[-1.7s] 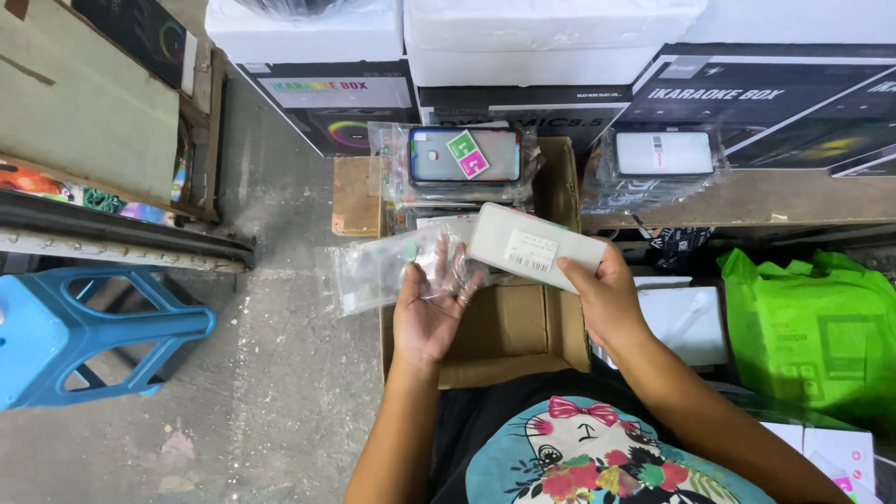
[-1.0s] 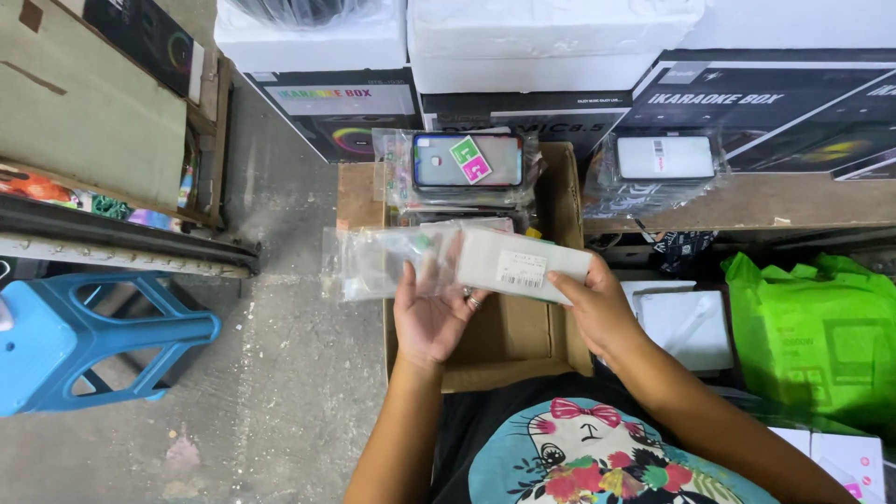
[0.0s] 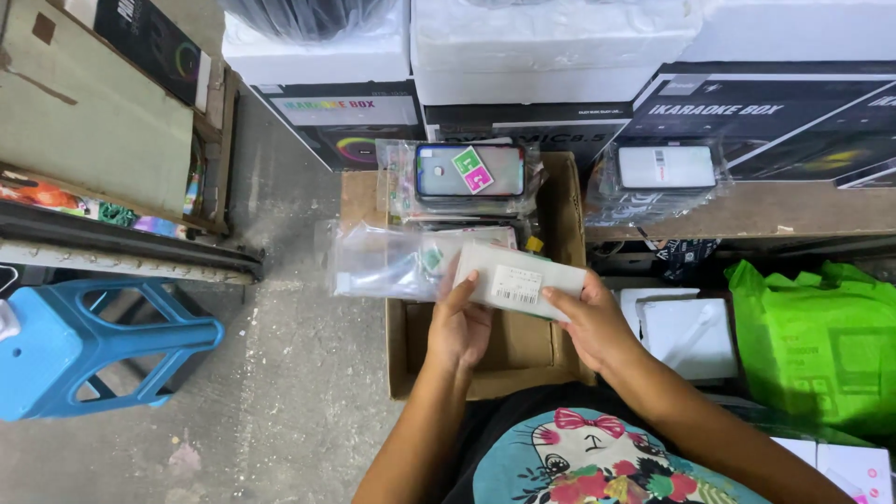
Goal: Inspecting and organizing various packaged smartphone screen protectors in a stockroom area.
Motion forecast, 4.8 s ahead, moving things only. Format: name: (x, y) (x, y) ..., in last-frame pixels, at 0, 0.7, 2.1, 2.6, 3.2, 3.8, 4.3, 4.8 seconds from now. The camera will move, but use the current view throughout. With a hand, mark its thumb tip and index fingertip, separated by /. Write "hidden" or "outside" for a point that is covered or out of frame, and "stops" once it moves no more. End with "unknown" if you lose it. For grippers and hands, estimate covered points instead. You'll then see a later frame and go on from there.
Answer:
white screen protector pack with barcode label: (518, 281) (516, 286) (468, 290) (457, 290) (455, 287) (460, 278) (474, 280) (483, 292)
clear plastic bag with yellow tape: (413, 263) (452, 265) (468, 290) (463, 292) (462, 291) (461, 278) (470, 276) (479, 288)
left hand: (471, 279)/(467, 250) (471, 271)/(493, 264) (491, 306)/(504, 296) (492, 308)/(506, 297) (495, 309)/(505, 298) (493, 315)/(506, 306) (511, 327)/(523, 318) (502, 323)/(516, 312)
right hand: (547, 294)/(549, 279) (540, 297)/(546, 282) (517, 319)/(544, 258) (512, 318)/(509, 280) (523, 315)/(520, 287) (544, 329)/(520, 310) (524, 312)/(525, 309) (526, 308)/(535, 305)

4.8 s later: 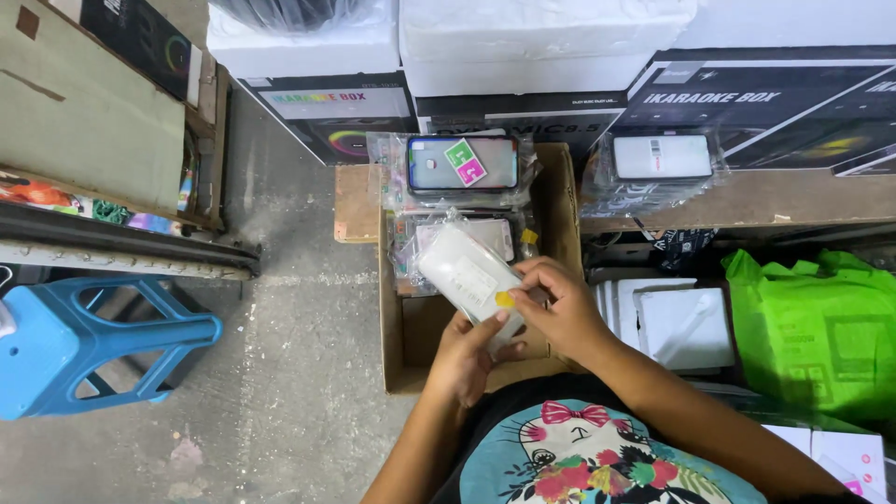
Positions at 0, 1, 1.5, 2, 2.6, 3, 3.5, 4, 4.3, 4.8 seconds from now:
white screen protector pack with barcode label: (472, 281) (466, 273) (483, 284) (555, 267) (645, 188) (644, 164) (649, 157) (659, 148) stops
clear plastic bag with yellow tape: (468, 277) (462, 270) (480, 284) (552, 266) (640, 188) (636, 164) (643, 157) (652, 149) stops
left hand: (492, 312)/(505, 301) (499, 303)/(498, 288) (477, 298)/(481, 287) (509, 292)/(506, 291) (598, 209)/(598, 210) (590, 190)/(595, 189) (586, 191)/(588, 194) (598, 202)/(597, 200) (576, 226)/(579, 223) (431, 279)/(435, 273)
right hand: (516, 297)/(524, 293) (512, 301)/(499, 290) (528, 293)/(517, 285) (599, 269)/(593, 260) (694, 186)/(703, 176) (690, 157)/(701, 150) (691, 152)/(710, 136) (695, 152)/(715, 132) (684, 157)/(702, 138) (516, 237)/(533, 216)

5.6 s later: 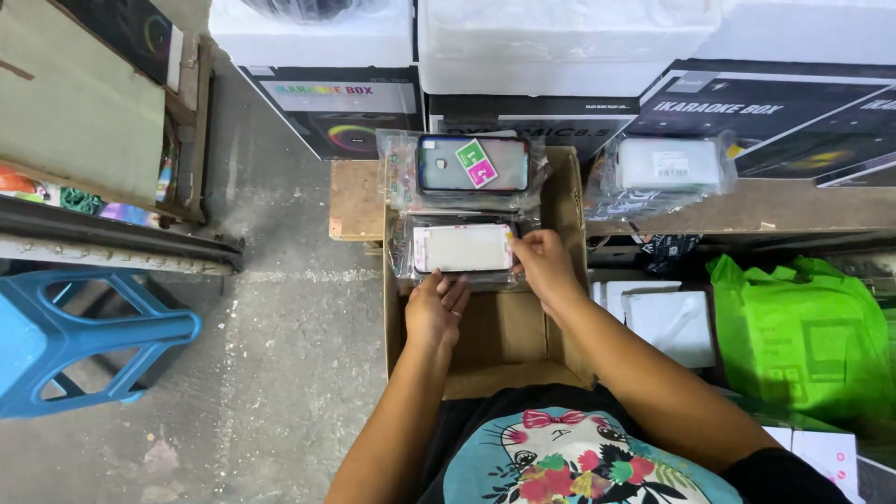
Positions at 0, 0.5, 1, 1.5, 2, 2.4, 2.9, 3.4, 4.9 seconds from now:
phone case with pink patterned border: (463, 248) (470, 263) (477, 288) (486, 314) (491, 321) (494, 319) (481, 311) (484, 308) (492, 258)
white screen protector sleeve: hidden hidden hidden (489, 309) (495, 314) (501, 307) (517, 250) (484, 301) (487, 255)
clear plastic bag with barcode and colorful print: (459, 252) (466, 266) (475, 294) (482, 318) (488, 325) (489, 323) (478, 317) (482, 314) (431, 267)
left hand: (434, 273)/(436, 273) (446, 276)/(449, 269) (462, 287)/(461, 270) (473, 306)/(479, 292) (474, 311)/(480, 296) (476, 308)/(482, 291) (465, 302)/(469, 286) (473, 292)/(478, 276) (422, 280)/(433, 266)
right hand: (511, 240)/(518, 244) (511, 265)/(510, 257) (537, 251)/(530, 230) (512, 297)/(504, 291) (516, 300)/(506, 297) (517, 302)/(509, 289) (548, 249)/(541, 231) (509, 287)/(500, 270) (530, 262)/(523, 247)

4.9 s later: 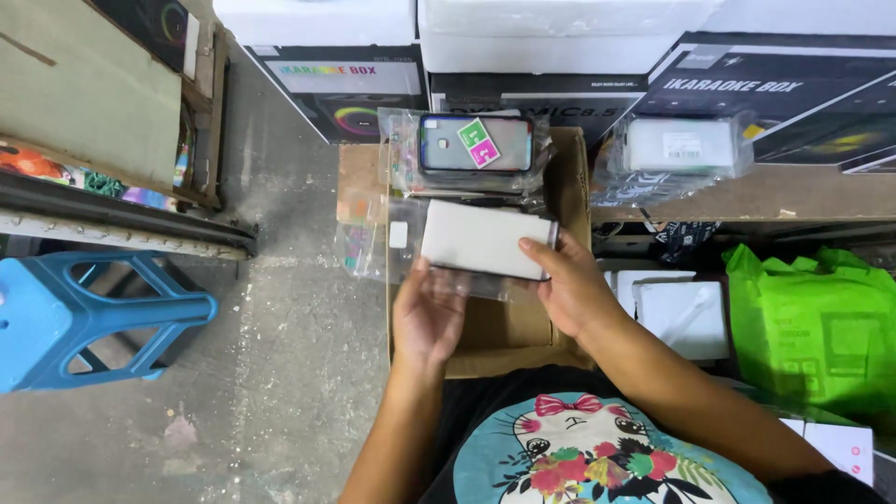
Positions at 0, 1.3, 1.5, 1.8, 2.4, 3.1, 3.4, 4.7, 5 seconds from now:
phone case with pink patterned border: (489, 241) (527, 217) (512, 234) (500, 248) (468, 242) (457, 229) (476, 232) (525, 240) (535, 243)
white screen protector sleeve: (486, 238) (523, 215) (507, 231) (496, 245) (469, 241) (457, 227) (477, 230) (525, 238) (536, 242)
clear plastic bag with barcode and colorful print: (427, 249) (380, 250) (375, 252) (415, 223) (436, 229) (459, 232) (475, 232) (525, 240) (531, 242)
left hand: (419, 263)/(431, 249) (414, 248)/(418, 239) (419, 245)/(429, 235) (464, 246)/(461, 239) (470, 253)/(467, 246) (488, 267)/(483, 255) (499, 270)/(500, 254) (538, 264)/(540, 251) (557, 260)/(551, 246)
right hand: (528, 245)/(523, 230) (559, 228)/(563, 211) (549, 241)/(548, 225) (535, 254)/(530, 242) (529, 274)/(536, 252) (542, 275)/(533, 251) (556, 268)/(567, 209) (555, 270)/(593, 200) (574, 259)/(565, 246)

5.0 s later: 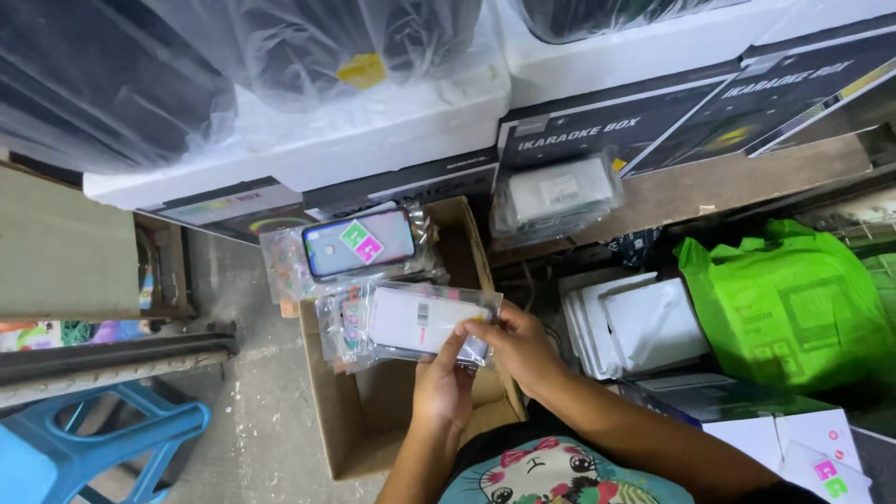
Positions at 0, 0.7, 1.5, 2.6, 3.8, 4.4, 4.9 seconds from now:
phone case with pink patterned border: (430, 325) (508, 285) (592, 175) (556, 182) stops
white screen protector sleeve: (430, 323) (508, 284) (592, 174) (555, 181) stops
clear plastic bag with barcode and colorful print: (426, 325) (502, 283) (580, 176) (548, 184) stops
black-rimmed phone case with green and pink stickers: (389, 306) (389, 306) (389, 306) (389, 306) (389, 306) (381, 310) (384, 327)
left hand: (457, 333)/(455, 317) (506, 302)/(500, 293) (557, 203)/(566, 211) (525, 223)/(550, 231) (371, 333)/(381, 328) (375, 328)/(385, 320) (375, 338)/(388, 327)
right hand: (473, 329)/(467, 316) (551, 286)/(542, 283) (639, 183)/(646, 165) (604, 169)/(614, 158) (457, 287)/(458, 284) (437, 301)/(450, 286) (443, 325)/(443, 304)

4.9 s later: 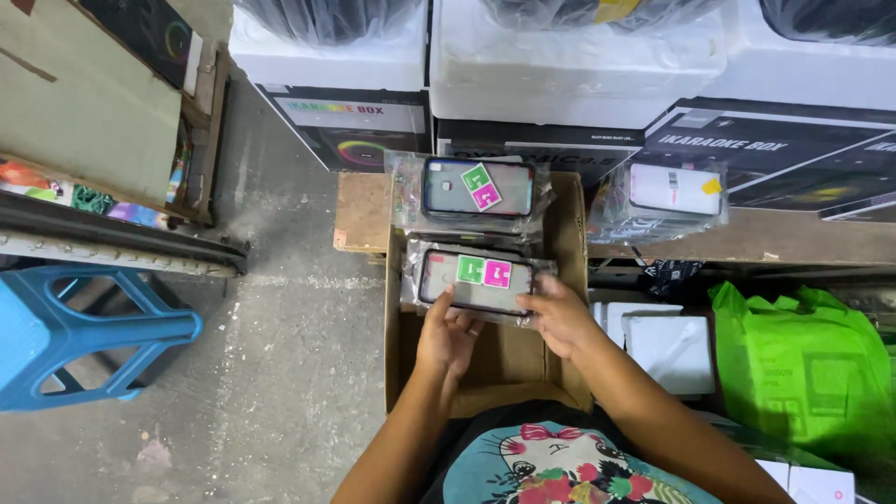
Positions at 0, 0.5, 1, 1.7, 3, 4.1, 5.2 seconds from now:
black-rimmed phone case with green and pink stickers: (476, 283) (487, 297) (516, 323) (520, 336) (508, 329) (494, 308) (532, 284)
white screen protector sleeve: hidden hidden hidden hidden (530, 305) (492, 305) (530, 281)
clear plastic bag with white label: (475, 284) (481, 297) (516, 327) (517, 339) (509, 333) (477, 302) (426, 287)
left hand: (449, 293)/(458, 286) (478, 304)/(474, 288) (502, 323)/(500, 305) (507, 334)/(507, 319) (500, 327)/(505, 310) (480, 312)/(483, 296) (455, 300)/(461, 273)
right hand: (519, 298)/(519, 278) (531, 313)/(532, 293) (559, 306)/(545, 298) (555, 323)/(538, 314) (568, 307)/(562, 290) (523, 319)/(535, 287) (568, 293)/(571, 278)

